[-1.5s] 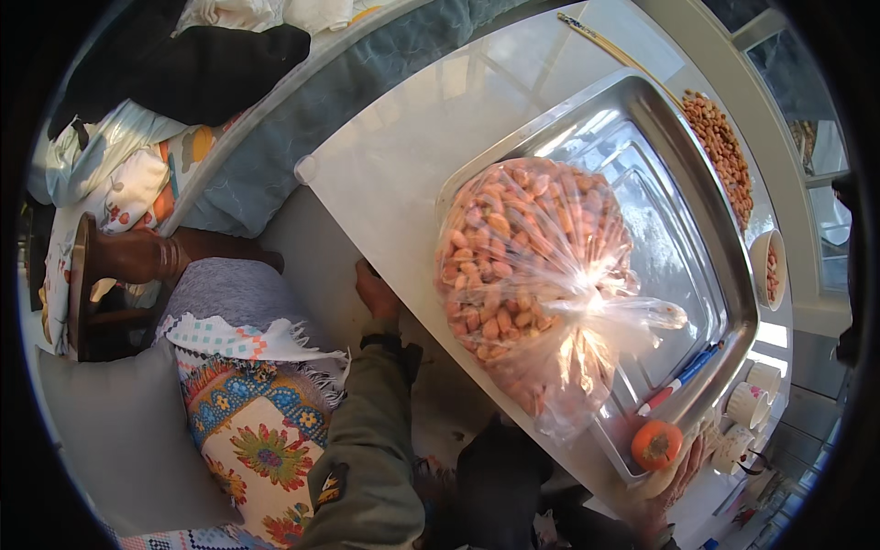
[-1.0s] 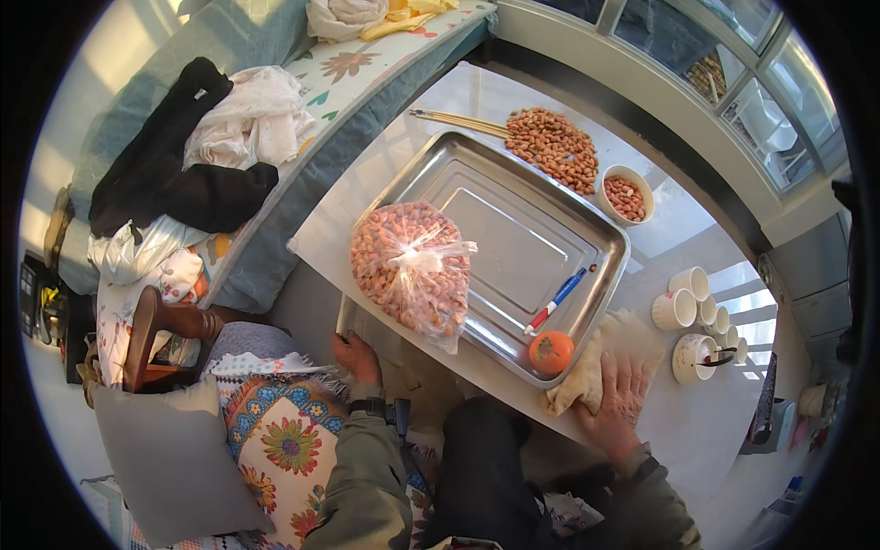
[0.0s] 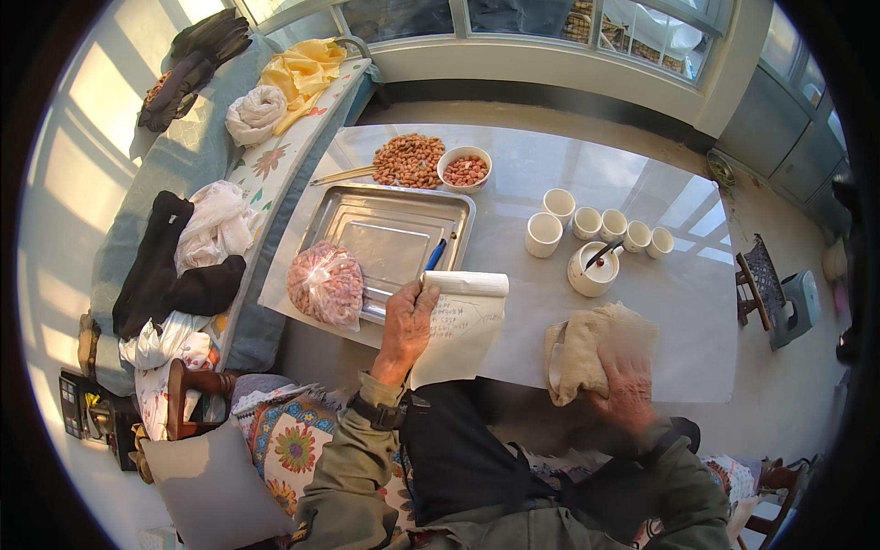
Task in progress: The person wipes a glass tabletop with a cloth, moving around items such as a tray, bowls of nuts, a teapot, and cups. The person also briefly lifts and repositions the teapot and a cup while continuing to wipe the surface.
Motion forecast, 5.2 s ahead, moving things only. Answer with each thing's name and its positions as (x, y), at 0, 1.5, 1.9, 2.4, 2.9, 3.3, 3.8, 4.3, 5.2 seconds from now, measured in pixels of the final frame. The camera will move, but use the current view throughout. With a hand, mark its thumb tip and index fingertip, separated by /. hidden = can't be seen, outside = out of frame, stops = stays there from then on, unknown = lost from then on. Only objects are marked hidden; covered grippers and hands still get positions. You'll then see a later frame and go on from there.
beige wiping cloth: (598, 352) (676, 305) (639, 328) (564, 347) (588, 356) (653, 342) (681, 325) (606, 343) (591, 362)
white notepad with handwriting: (459, 324) (484, 303) stops
left hand: (438, 287)/(438, 300) (491, 397)/(492, 389) (475, 407)/(477, 400) (474, 402)/(475, 397) stops
right hand: (587, 396)/(602, 350) (662, 338)/(685, 304) (620, 366)/(648, 327) (547, 390)/(565, 344) (579, 398)/(592, 352) (641, 381)/(662, 340) (663, 360)/(688, 327) (587, 385)/(609, 341) (586, 403)/(596, 358)

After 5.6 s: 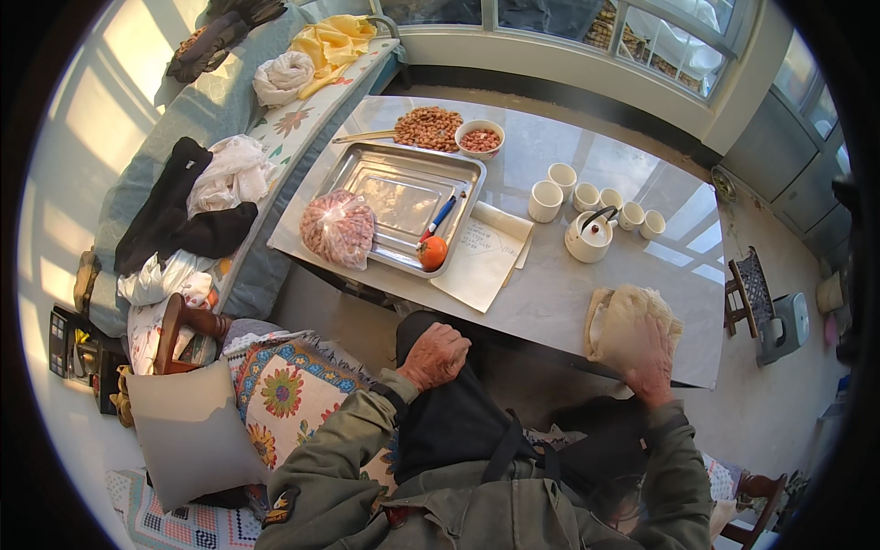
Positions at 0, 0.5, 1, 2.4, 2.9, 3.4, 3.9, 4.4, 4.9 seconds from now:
beige wiping cloth: (631, 324) (667, 308) (657, 308) (594, 314) (579, 316) (570, 317) (562, 319) stops
left hand: (465, 351)/(467, 344) (465, 351)/(466, 345) (466, 350)/(468, 345) (468, 350)/(469, 346) (468, 351)/(469, 345) (468, 350)/(469, 344) (467, 350)/(469, 344) (468, 350)/(469, 345) (499, 354)/(501, 334)
right hand: (619, 362)/(640, 323) (653, 342)/(677, 311) (641, 344)/(666, 313) (577, 353)/(599, 313) (562, 356)/(585, 315) (555, 359)/(574, 316) (549, 360)/(565, 317) (551, 361)/(565, 321) (572, 354)/(581, 328)

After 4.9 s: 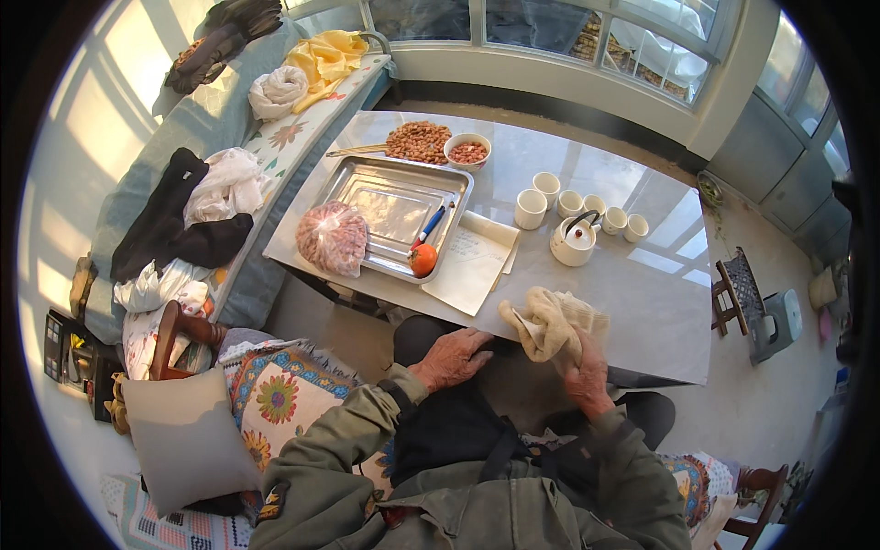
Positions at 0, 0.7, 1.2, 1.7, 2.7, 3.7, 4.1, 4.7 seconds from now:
beige wiping cloth: (553, 324) (553, 323) (569, 324) (585, 325) (606, 321) (680, 332) (665, 339) (614, 329)
left hand: (489, 356)/(490, 337) (577, 358)/(574, 304) (568, 355)/(572, 320) (478, 369)/(481, 362) (455, 359)/(460, 352) stops
right hand: (560, 354)/(568, 328) (582, 325)/(565, 322) (585, 329)/(590, 318) (607, 325)/(628, 301) (594, 333)/(611, 301) (672, 337)/(690, 315) (653, 347)/(674, 324) (597, 340)/(619, 310)

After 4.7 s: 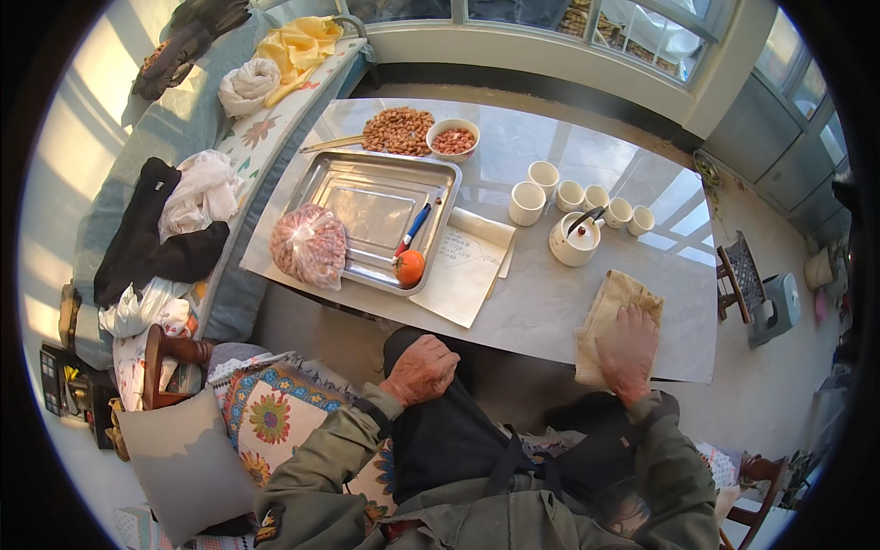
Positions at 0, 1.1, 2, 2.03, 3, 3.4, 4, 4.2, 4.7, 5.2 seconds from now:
beige wiping cloth: (619, 330) (550, 324) (606, 330) (609, 329) (695, 338) (696, 343) (684, 345) (671, 341) (607, 331) (564, 329)
right hand: (600, 342)/(623, 309) (523, 345)/(543, 305) (584, 343)/(602, 309) (590, 339)/(608, 306) (687, 340)/(707, 327) (690, 346)/(711, 334) (672, 348)/(696, 336) (656, 345)/(682, 331) (585, 342)/(614, 314) (536, 346)/(561, 311)

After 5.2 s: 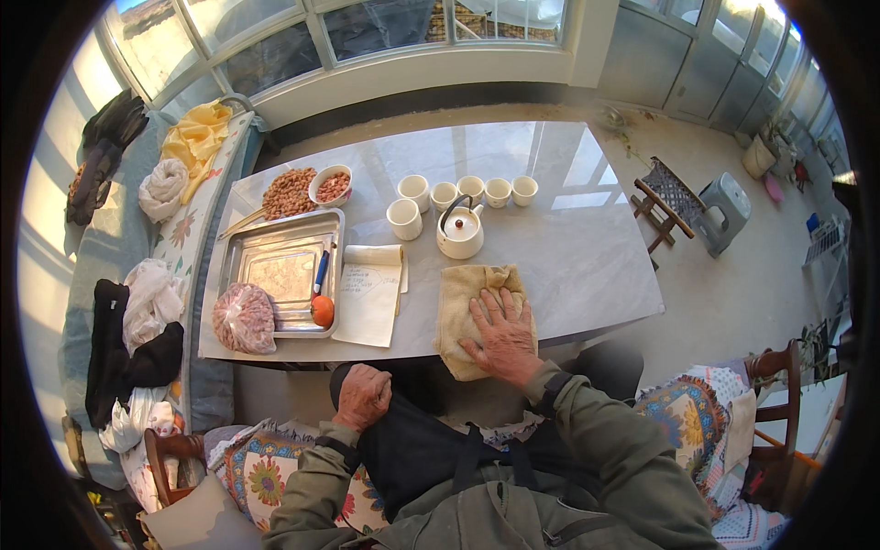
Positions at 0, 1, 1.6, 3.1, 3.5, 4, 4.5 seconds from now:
beige wiping cloth: (484, 318) (596, 269) (593, 249) (542, 305) (574, 272) (585, 252) (583, 260)
left hand: (389, 383)/(389, 377) (387, 383)/(387, 378) (388, 385)/(388, 380) (391, 382)/(390, 378) (387, 385)/(386, 381) (369, 378)/(356, 355) (369, 375)/(359, 355)
right hand: (463, 342)/(474, 302) (588, 275)/(605, 251) (584, 255)/(600, 232) (529, 322)/(544, 286) (565, 282)/(580, 252) (576, 259)/(590, 235) (575, 271)/(591, 246)

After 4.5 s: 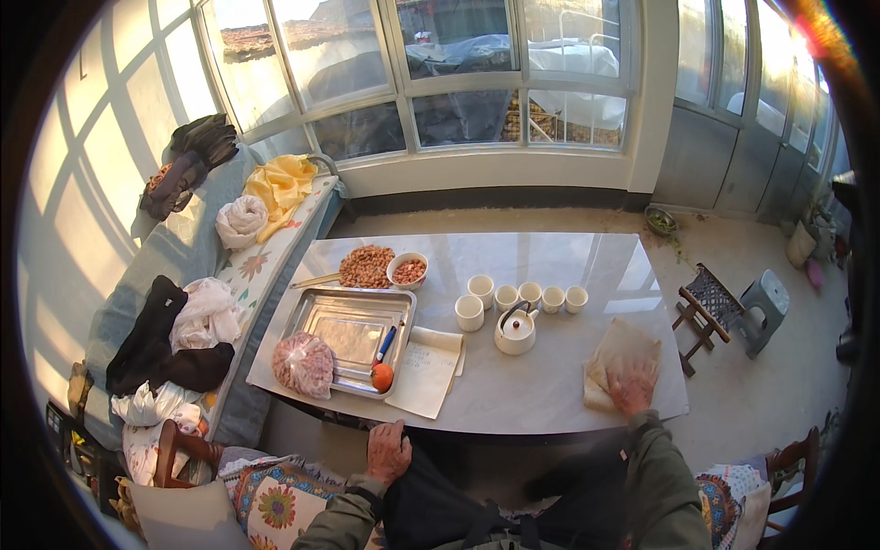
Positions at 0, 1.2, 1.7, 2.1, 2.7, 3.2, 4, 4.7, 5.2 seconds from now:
beige wiping cloth: (620, 364) (612, 377) (594, 402) (618, 372) (625, 356) (588, 393) (507, 409) (611, 379) (639, 371)
right hand: (611, 375)/(629, 352) (601, 386)/(620, 363) (581, 413)/(601, 387) (608, 378)/(625, 353) (614, 364)/(628, 343) (575, 407)/(592, 378) (493, 425)/(504, 393) (605, 391)/(619, 364) (631, 377)/(647, 355)

